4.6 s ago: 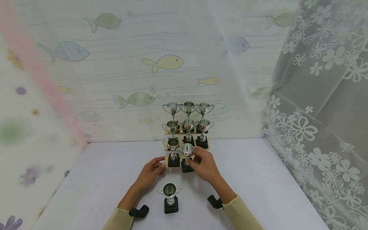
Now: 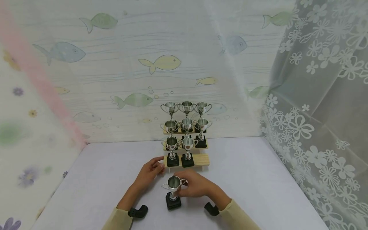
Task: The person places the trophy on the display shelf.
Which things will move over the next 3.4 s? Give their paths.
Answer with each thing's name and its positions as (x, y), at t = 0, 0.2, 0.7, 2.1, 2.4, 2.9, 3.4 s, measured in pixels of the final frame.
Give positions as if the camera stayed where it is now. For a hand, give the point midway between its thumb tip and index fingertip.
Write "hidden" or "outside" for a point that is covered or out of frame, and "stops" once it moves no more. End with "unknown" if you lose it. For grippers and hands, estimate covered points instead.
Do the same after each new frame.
small silver trophy with black base: (174, 192) (177, 187) (186, 175) (205, 152) stops
right hand: (172, 192) (175, 187) (184, 174) (204, 152) stops

